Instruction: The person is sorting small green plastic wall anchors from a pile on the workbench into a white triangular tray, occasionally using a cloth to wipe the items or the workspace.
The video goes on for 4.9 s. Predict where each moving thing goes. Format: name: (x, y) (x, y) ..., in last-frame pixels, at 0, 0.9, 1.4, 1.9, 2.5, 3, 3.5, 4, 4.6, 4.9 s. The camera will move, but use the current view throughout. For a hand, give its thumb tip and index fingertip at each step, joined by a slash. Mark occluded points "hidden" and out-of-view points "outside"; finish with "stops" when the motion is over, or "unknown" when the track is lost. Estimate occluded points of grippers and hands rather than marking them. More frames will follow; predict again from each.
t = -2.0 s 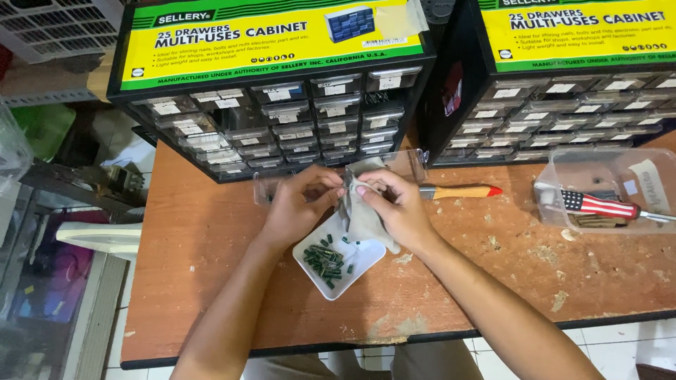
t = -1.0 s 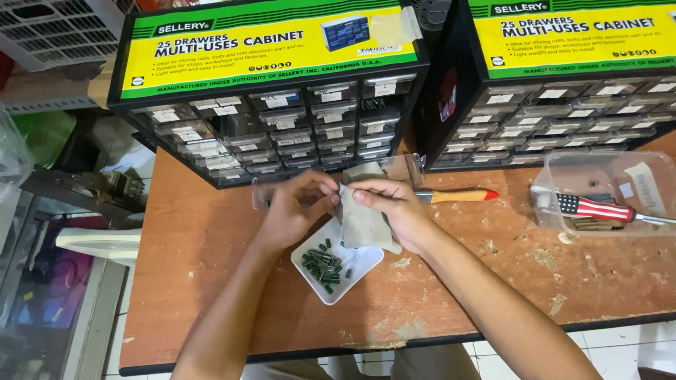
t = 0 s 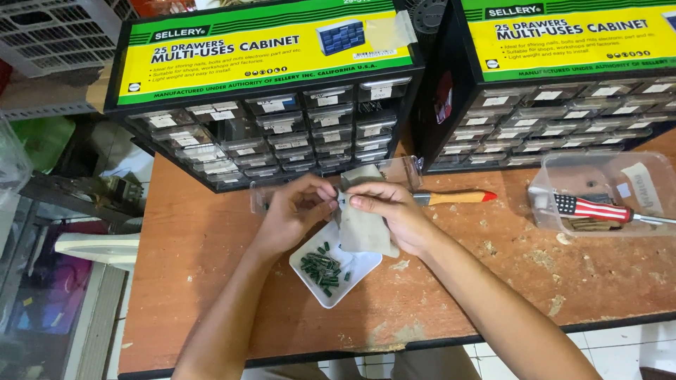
left hand: (335, 204)/(335, 189) (338, 193)/(345, 183) (334, 189)/(336, 185) (339, 194)/(340, 188) (335, 192)/(336, 184) (338, 192)/(337, 184) (339, 194)/(341, 185) (339, 195)/(341, 187) (340, 200)/(343, 190) (344, 206)/(344, 195)
right hand: (354, 200)/(348, 192) (353, 191)/(351, 180) (351, 192)/(349, 178) (346, 198)/(343, 185) (349, 195)/(348, 183) (347, 198)/(346, 184) (343, 197)/(342, 189) (344, 202)/(347, 193) stops

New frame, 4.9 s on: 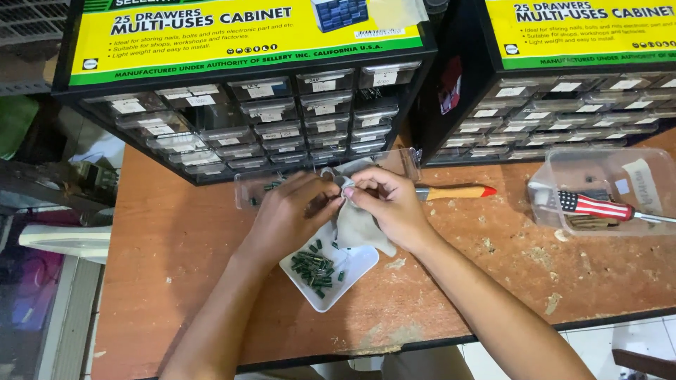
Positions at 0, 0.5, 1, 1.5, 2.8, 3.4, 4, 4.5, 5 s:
light grey cloth: (358, 220) (359, 215) (358, 222) (365, 205) (364, 206) (366, 206) (355, 214) (361, 213) (361, 213)
left hand: (338, 202)/(338, 190) (334, 191)/(332, 181) (334, 199)/(335, 189) (283, 187)/(282, 177) (328, 251)/(338, 247) (333, 243)/(351, 233) (339, 237)/(343, 228) (342, 225)/(335, 229) (340, 227)/(333, 225)
right hand: (344, 195)/(344, 184) (352, 185)/(354, 177) (343, 198)/(346, 184) (369, 175)/(373, 166) (371, 176)/(374, 169) (372, 177)/(375, 170) (353, 194)/(350, 190) (566, 366)/(465, 147) outside/(618, 207)

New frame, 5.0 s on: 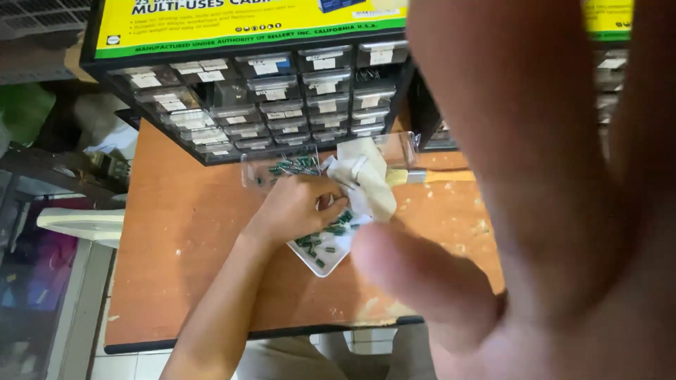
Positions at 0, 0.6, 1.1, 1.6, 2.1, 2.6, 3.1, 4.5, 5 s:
small green capacitor: hidden hidden hidden hidden hidden (364, 183) (351, 175) (345, 168) (345, 167)
left hand: (342, 203)/(336, 202) (341, 202)/(336, 200) (340, 201)/(340, 200) (340, 202)/(338, 204) (327, 211)/(331, 210) (356, 184)/(361, 180) (341, 177)/(347, 172) (339, 172)/(338, 167) (338, 173)/(337, 164)
right hand: (649, 367)/(580, 145) (487, 328)/(542, 128) unknown

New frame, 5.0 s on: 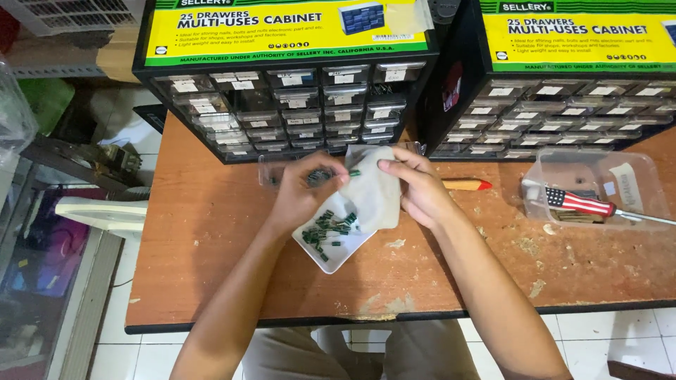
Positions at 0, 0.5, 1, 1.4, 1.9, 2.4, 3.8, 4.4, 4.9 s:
light grey cloth: (373, 192) (369, 195) (365, 199) (364, 201) (362, 200) (362, 199) (363, 201) (400, 111) (373, 125)
left hand: (348, 178)/(347, 170) (346, 172)/(344, 168) (347, 176)/(347, 173) (349, 179)/(348, 175) (347, 177)/(345, 171) (345, 177)/(345, 170) (351, 183)/(350, 173) (389, 68)/(392, 57) (363, 73)/(368, 74)
right hand: (380, 161)/(373, 153) (375, 171)/(365, 161) (367, 174)/(364, 164) (360, 182)/(355, 170) (364, 178)/(360, 165) (364, 176)/(360, 164) (361, 182)/(356, 168) (406, 65)/(404, 41) (376, 72)/(367, 52)

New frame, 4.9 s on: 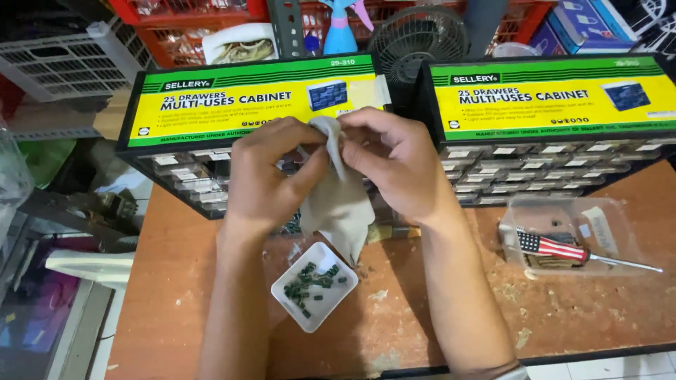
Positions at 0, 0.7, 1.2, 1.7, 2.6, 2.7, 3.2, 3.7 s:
light grey cloth: (337, 194) (329, 205) (333, 207) (330, 208) (330, 207) (336, 205) (335, 214) (346, 240)
small green capacitor: hidden hidden hidden hidden hidden (336, 157) (338, 197) (339, 222)
left hand: (326, 149)/(331, 147) (308, 174)/(315, 175) (314, 183)/(319, 188) (319, 171)/(327, 172) (322, 165)/(332, 164) (321, 166)/(330, 160) (326, 171)/(338, 165) (332, 225)/(337, 224)
right hand: (338, 146)/(329, 129) (333, 168)/(318, 165) (339, 178)/(329, 165) (340, 165)/(326, 159) (345, 170)/(332, 156) (353, 164)/(344, 149) (347, 175)/(336, 162) (355, 224)/(344, 211)

